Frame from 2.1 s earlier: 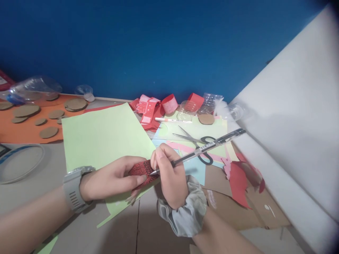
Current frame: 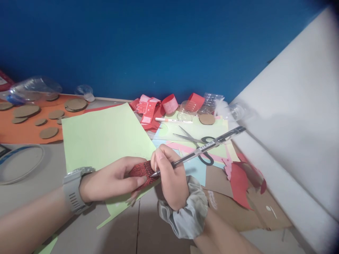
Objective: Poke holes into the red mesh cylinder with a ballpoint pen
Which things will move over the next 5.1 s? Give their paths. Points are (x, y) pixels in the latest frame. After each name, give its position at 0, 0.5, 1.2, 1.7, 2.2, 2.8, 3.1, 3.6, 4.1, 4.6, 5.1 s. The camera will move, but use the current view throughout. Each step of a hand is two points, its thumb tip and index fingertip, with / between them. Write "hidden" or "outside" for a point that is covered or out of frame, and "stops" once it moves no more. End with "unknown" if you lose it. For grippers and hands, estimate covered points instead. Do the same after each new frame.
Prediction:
black ballpoint pen: (199, 152) (211, 162) (202, 153) stops
left hand: (152, 178)/(142, 187) (149, 184)/(142, 185) stops
right hand: (155, 150)/(161, 168) (163, 151)/(165, 174) (156, 151)/(163, 171) stops

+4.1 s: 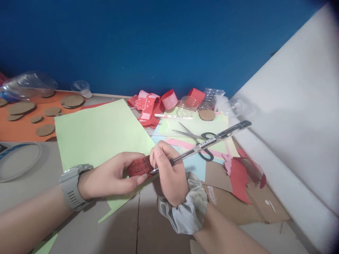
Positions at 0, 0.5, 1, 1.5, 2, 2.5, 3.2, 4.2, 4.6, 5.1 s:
black ballpoint pen: (200, 147) (200, 146) (200, 147) (208, 156) (206, 154) (206, 152) (203, 151) (202, 149) stops

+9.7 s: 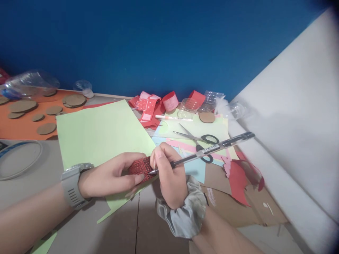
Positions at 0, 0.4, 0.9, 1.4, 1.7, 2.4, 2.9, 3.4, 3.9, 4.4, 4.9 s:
black ballpoint pen: (202, 153) (201, 152) (202, 152) (203, 154) (209, 158) (203, 154) (203, 153) stops
left hand: (149, 179)/(144, 180) (149, 177)/(144, 179) (150, 179)/(141, 180) (150, 178)/(141, 181) (148, 183)/(141, 181) (144, 182)/(141, 182) (144, 181)/(142, 182) (146, 179)/(141, 182) (146, 182)/(141, 181) stops

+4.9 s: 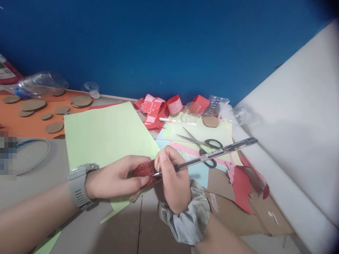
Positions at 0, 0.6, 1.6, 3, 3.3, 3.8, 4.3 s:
black ballpoint pen: (206, 157) (206, 157) (205, 155) (206, 157) (217, 166) (209, 159) (209, 159)
left hand: (151, 186)/(144, 183) (151, 185)/(144, 182) (150, 182)/(144, 183) (149, 186)/(146, 183) (149, 187)/(146, 185) (151, 185)/(151, 185) (150, 184)/(150, 185)

